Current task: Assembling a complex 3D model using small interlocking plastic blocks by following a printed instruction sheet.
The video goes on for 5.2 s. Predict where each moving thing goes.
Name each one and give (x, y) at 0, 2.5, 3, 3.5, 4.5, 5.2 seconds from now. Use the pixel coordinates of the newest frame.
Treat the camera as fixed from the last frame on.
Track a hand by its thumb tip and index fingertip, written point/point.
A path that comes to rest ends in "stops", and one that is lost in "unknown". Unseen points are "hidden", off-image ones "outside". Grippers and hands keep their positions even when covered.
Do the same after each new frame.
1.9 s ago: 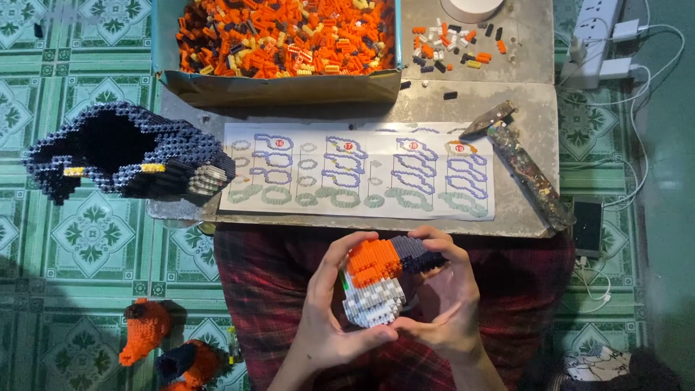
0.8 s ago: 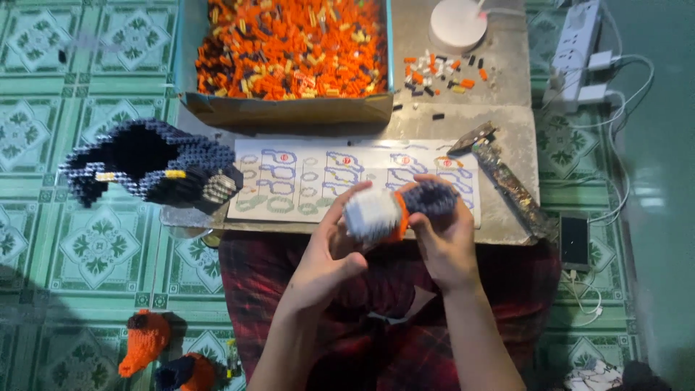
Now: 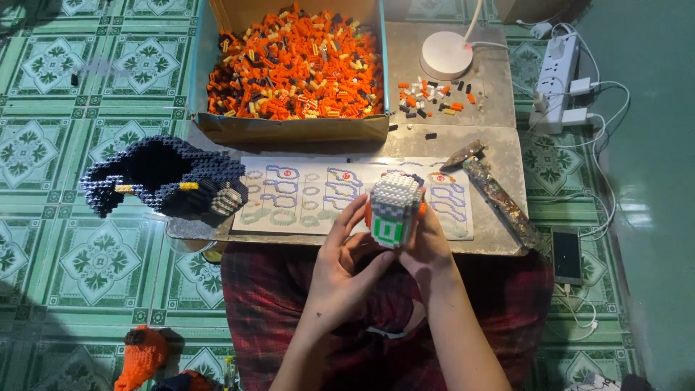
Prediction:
orange, white and navy block model part: (395, 211) (185, 321) (186, 323) (188, 325) (207, 246) (207, 246)
worn hammer: (495, 194) (495, 194) (477, 191) (486, 144) (495, 151) (495, 151)
left hand: (391, 262)/(365, 195) (205, 323)/(171, 321) unknown

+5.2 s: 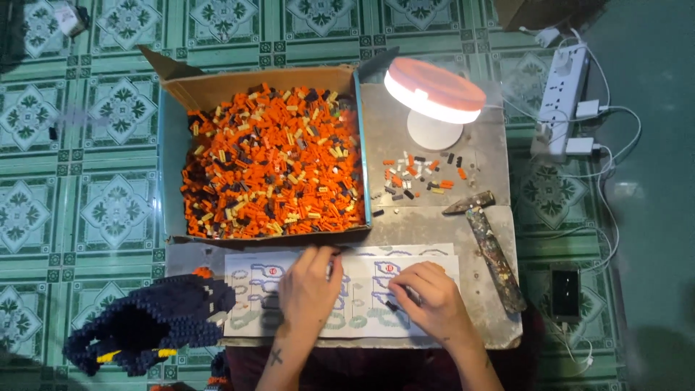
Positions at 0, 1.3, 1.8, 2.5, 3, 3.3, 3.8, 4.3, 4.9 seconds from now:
left hand: (334, 259)/(333, 252) (329, 201)/(329, 193) (322, 199)/(322, 191) (346, 193)/(343, 181) (321, 185)/(329, 174) (336, 183)/(336, 171) (339, 188)/(333, 189) (331, 180)/(332, 171) (333, 186)/(335, 173)

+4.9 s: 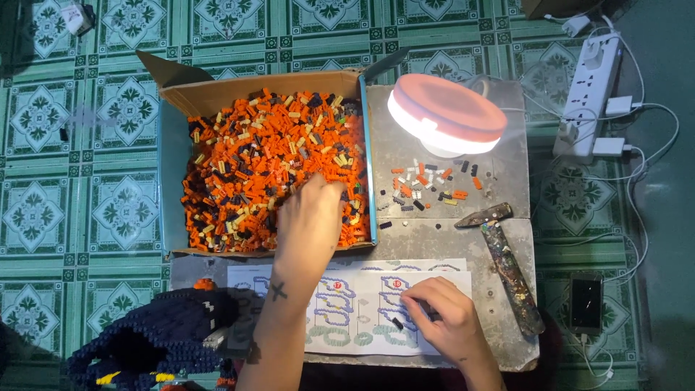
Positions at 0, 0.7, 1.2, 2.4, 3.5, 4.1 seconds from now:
handful of small navy blocks: hidden (325, 200) hidden (282, 235) (262, 266) (290, 306)
left hand: (335, 202)/(337, 189) (325, 210)/(331, 202) (303, 201)/(303, 213) (271, 234)/(282, 227) (257, 255)/(260, 256) (293, 281)/(294, 301)
right hand: (408, 304)/(405, 299) (407, 306)/(405, 299) (409, 305)/(406, 300) (385, 242)/(385, 239) (344, 160)/(348, 152) (307, 175)/(289, 179)

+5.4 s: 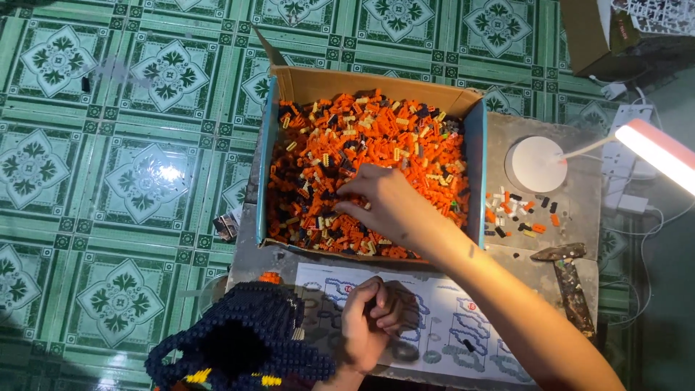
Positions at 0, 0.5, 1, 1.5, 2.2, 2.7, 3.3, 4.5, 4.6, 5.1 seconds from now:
second handful of small navy blocks: hidden (385, 196) hidden hidden (375, 208) (372, 216) (369, 225) hidden hidden (457, 282)
left hand: (375, 287)/(376, 302) (373, 285)/(376, 303) (376, 286)/(377, 303) (377, 286)/(379, 305) (376, 289)/(377, 305) (375, 288)/(377, 304) (377, 289)/(378, 305) (375, 284)/(376, 302) (376, 284)/(376, 303) (361, 276)/(372, 288)
right hand: (342, 208)/(341, 191) (377, 179)/(377, 202) (369, 217)/(352, 212) (368, 217)/(368, 215) (380, 222)/(377, 220) (374, 227)/(369, 229) (378, 227)/(369, 225) (372, 238)/(362, 229) (370, 235)/(362, 228) (460, 292)/(453, 284)

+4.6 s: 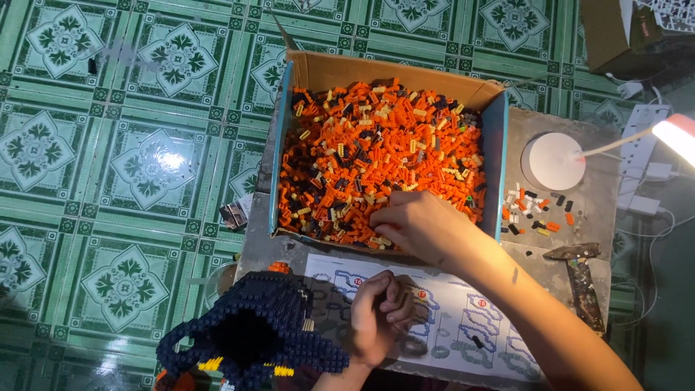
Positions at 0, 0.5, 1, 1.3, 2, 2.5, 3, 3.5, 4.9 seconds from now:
handful of small navy blocks: hidden (373, 304) (390, 302) (412, 326) (473, 349) (510, 342) (517, 325) (530, 287) hidden
second handful of small navy blocks: hidden (472, 279) (499, 314) (474, 337) hidden hidden hidden hidden hidden
left hand: (385, 278)/(386, 298) (371, 269)/(381, 282) (379, 280)/(404, 261) (397, 301)/(423, 281) (445, 322)/(453, 313) (465, 317)/(460, 311) (516, 323)/(517, 311) (471, 279)/(469, 263) (403, 308)/(411, 278)
right hand: (382, 229)/(375, 222) (474, 289)/(467, 281) (507, 316)/(499, 305) (506, 323)/(470, 314) (506, 331)/(466, 316) (540, 336)/(497, 300) (542, 319)/(500, 283) (551, 290)/(526, 251) (440, 233)/(438, 215)

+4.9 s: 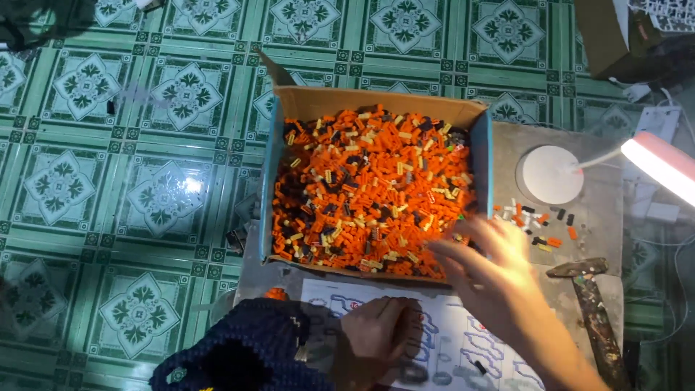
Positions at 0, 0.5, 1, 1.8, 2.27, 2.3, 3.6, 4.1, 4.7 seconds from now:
left hand: (407, 336)/(414, 305) (406, 308)/(397, 299) (404, 313)/(406, 309) (416, 333)/(412, 312) (418, 322)/(415, 307) (418, 322)/(414, 308) (416, 318)/(412, 305) (413, 315)/(411, 310) (413, 319)/(409, 302)
right hand: (437, 261)/(433, 244) (384, 223)/(384, 217) (525, 275)/(517, 261) (319, 219)/(321, 211) (346, 214)/(346, 201) (349, 213)/(347, 199) (362, 204)/(342, 196) (408, 220)/(397, 203) (343, 200)/(335, 179)

